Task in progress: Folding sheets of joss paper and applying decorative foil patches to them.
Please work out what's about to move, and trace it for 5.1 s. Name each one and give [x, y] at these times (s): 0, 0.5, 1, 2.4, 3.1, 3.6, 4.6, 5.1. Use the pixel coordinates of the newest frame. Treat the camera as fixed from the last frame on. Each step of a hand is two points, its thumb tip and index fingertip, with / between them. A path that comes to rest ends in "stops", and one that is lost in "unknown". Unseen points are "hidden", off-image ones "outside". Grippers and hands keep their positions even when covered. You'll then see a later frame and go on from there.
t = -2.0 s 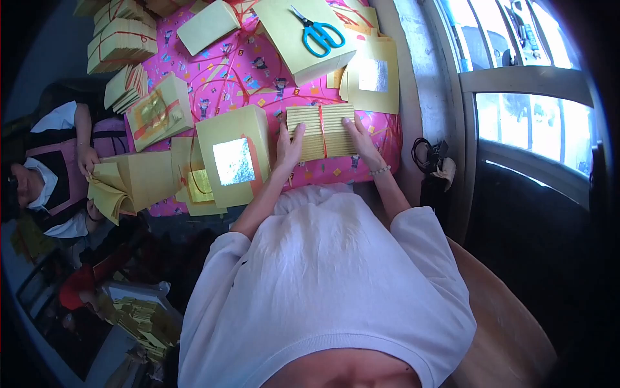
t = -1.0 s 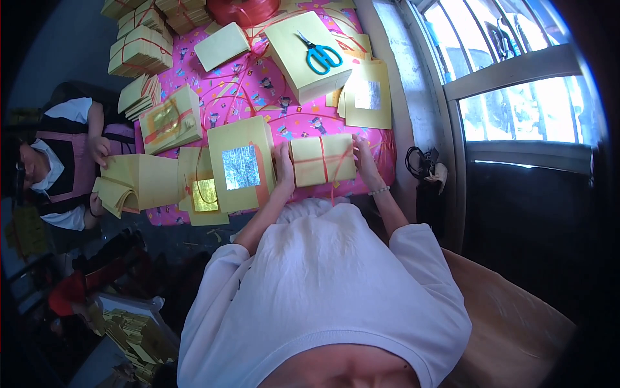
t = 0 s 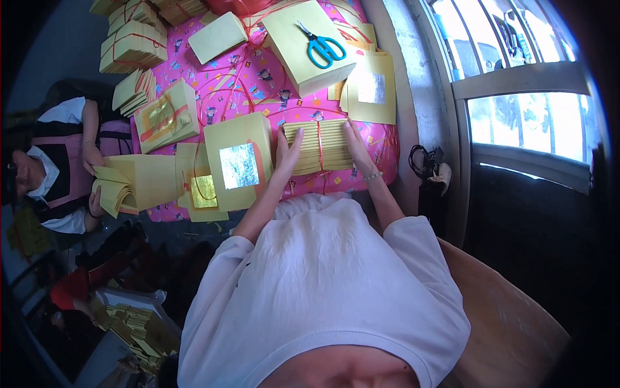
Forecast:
joss paper bundle tied with red string: [317, 146] [317, 147] [317, 148] [318, 145] [336, 147] [319, 154] stops
left hand: [302, 129]/[282, 122] [297, 126]/[286, 121] [292, 127]/[281, 122] [296, 128]/[282, 124] [302, 128]/[320, 135] [292, 122]/[286, 113] [312, 144]/[302, 120] [296, 128]/[281, 109]
right hand: [347, 123]/[346, 117] [340, 120]/[339, 115] [340, 120]/[342, 114] [351, 120]/[343, 113] [360, 129]/[352, 114] [345, 129]/[348, 113] unknown

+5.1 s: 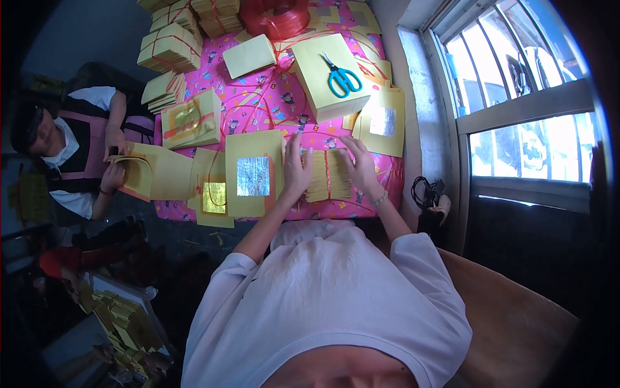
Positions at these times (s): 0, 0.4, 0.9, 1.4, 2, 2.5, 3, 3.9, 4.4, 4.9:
joss paper bundle tied with red string: [326, 175] [327, 175] [328, 179] [337, 158] [243, 97] [202, 17] [156, 3] [160, 16] hidden hidden
left hand: [310, 149]/[298, 130] [308, 146]/[309, 149] [297, 150]/[312, 158] [296, 146]/[317, 138] [218, 108]/[243, 95] [178, 29]/[194, 24] [149, 4]/[152, 29] [151, 17]/[145, 39] [224, 93]/[225, 84] [252, 200]/[223, 186]
right hand: [342, 152]/[342, 138] [336, 147]/[334, 149] [351, 162]/[344, 164] [351, 189]/[368, 157] [265, 126]/[270, 80] [302, 157]/[309, 131] [318, 169]/[327, 150] [310, 178]/[316, 160] [296, 179]/[295, 167] [285, 210]/[295, 174]

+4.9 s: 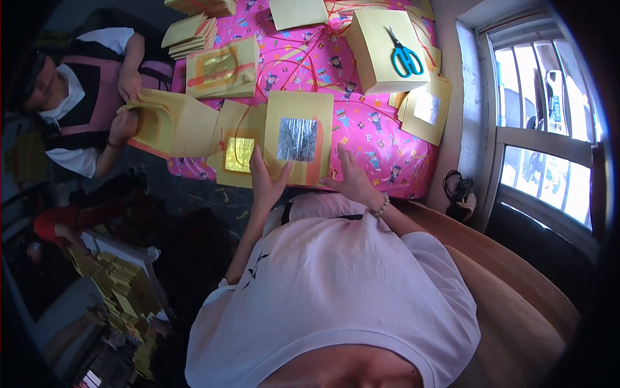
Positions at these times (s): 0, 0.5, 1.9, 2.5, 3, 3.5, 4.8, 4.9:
yellow joss paper sheets with silver foil: [297, 138] [297, 138] [297, 138] [299, 139] [299, 138] [300, 134] [302, 111] [302, 111]
left hand: [289, 165]/[256, 145] [288, 164]/[261, 149] [297, 182]/[298, 165] [297, 177]/[292, 171] [297, 174]/[290, 168] [291, 176]/[290, 162] unknown
right hand: [323, 180]/[340, 143] [315, 191]/[331, 152] [325, 170]/[326, 154] [324, 178]/[326, 173] [323, 173]/[328, 170] [326, 162]/[333, 160] [312, 94]/[313, 85] [310, 94]/[310, 86]

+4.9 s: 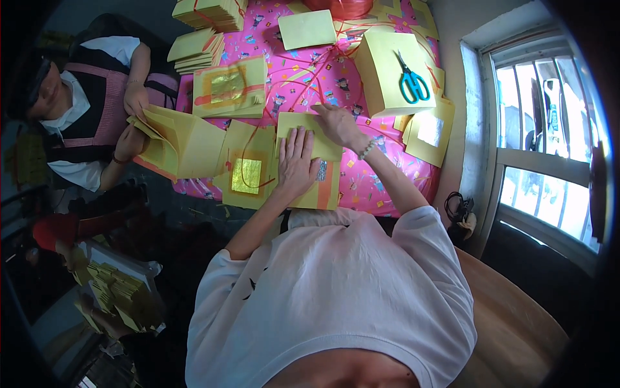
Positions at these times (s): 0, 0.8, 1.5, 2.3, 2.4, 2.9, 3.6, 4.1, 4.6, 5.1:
yellow joss paper sheets with silver foil: [310, 136] [310, 139] [309, 139] [310, 139] [309, 140] [309, 133] [330, 141] [358, 169] [364, 147] [367, 165]
left hand: [318, 160]/[309, 131] [318, 161]/[308, 134] [316, 160]/[309, 134] [315, 159]/[297, 129] [313, 157]/[296, 128] [283, 139]/[267, 130] [298, 152]/[295, 135] [321, 168]/[325, 161] [324, 163]/[327, 147] [286, 169]/[285, 159]
right hand: [317, 118]/[317, 109] [312, 124]/[309, 118] [326, 145]/[329, 139] [325, 162]/[331, 157] [324, 164]/[330, 156] [326, 158]/[327, 149] [356, 160]/[357, 148] [379, 168]/[379, 165] [386, 162]/[386, 157] [383, 177]/[385, 177]

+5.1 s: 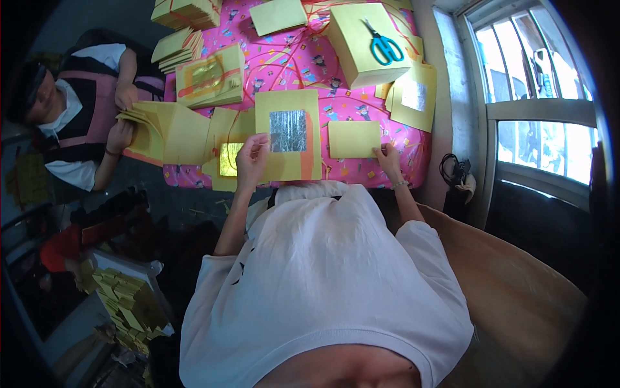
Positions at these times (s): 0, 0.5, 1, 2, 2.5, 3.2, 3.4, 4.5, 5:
yellow joss paper sheets with silver foil: [288, 134] [288, 134] [277, 139] [269, 131] [273, 100] [270, 91] [270, 92] [273, 97] [274, 96]
left hand: [268, 146]/[266, 137] [288, 185]/[284, 164] [289, 182]/[287, 165] [279, 174]/[278, 156] [305, 137]/[296, 107] [303, 131]/[291, 104] stops
right hand: [372, 150]/[375, 149] [326, 173]/[327, 152] [321, 179]/[319, 163] [317, 154]/[324, 152] [317, 92]/[324, 95] [298, 94]/[296, 85] [295, 102]/[289, 92] [291, 101]/[286, 87] [308, 133]/[324, 124]

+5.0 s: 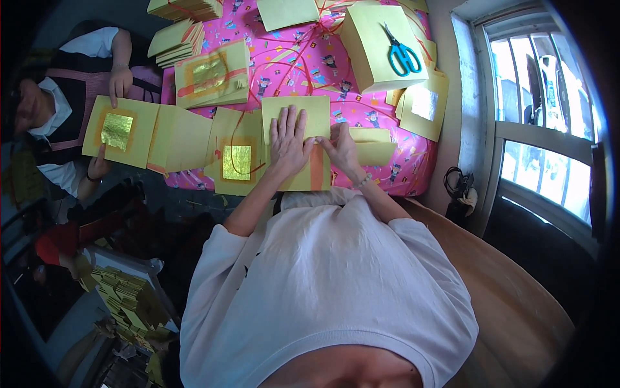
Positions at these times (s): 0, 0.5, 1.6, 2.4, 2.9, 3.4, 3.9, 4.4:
yellow joss paper sheets with silver foil: [296, 119] [298, 118] [295, 111] [370, 158] [360, 141] [358, 143] [361, 144] [364, 149]
left hand: [312, 139]/[301, 110] [302, 138]/[298, 111] [266, 114]/[254, 101] [352, 170]/[348, 159] [340, 152]/[334, 138] [348, 156]/[325, 135] [350, 172]/[351, 156] [297, 190]/[295, 171]
right hand: [317, 139]/[333, 128] [318, 136]/[331, 128] [315, 132]/[318, 120] [389, 163]/[391, 160] [376, 146]/[383, 145] [373, 147]/[381, 145] [381, 146]/[393, 141] [318, 190]/[319, 173]

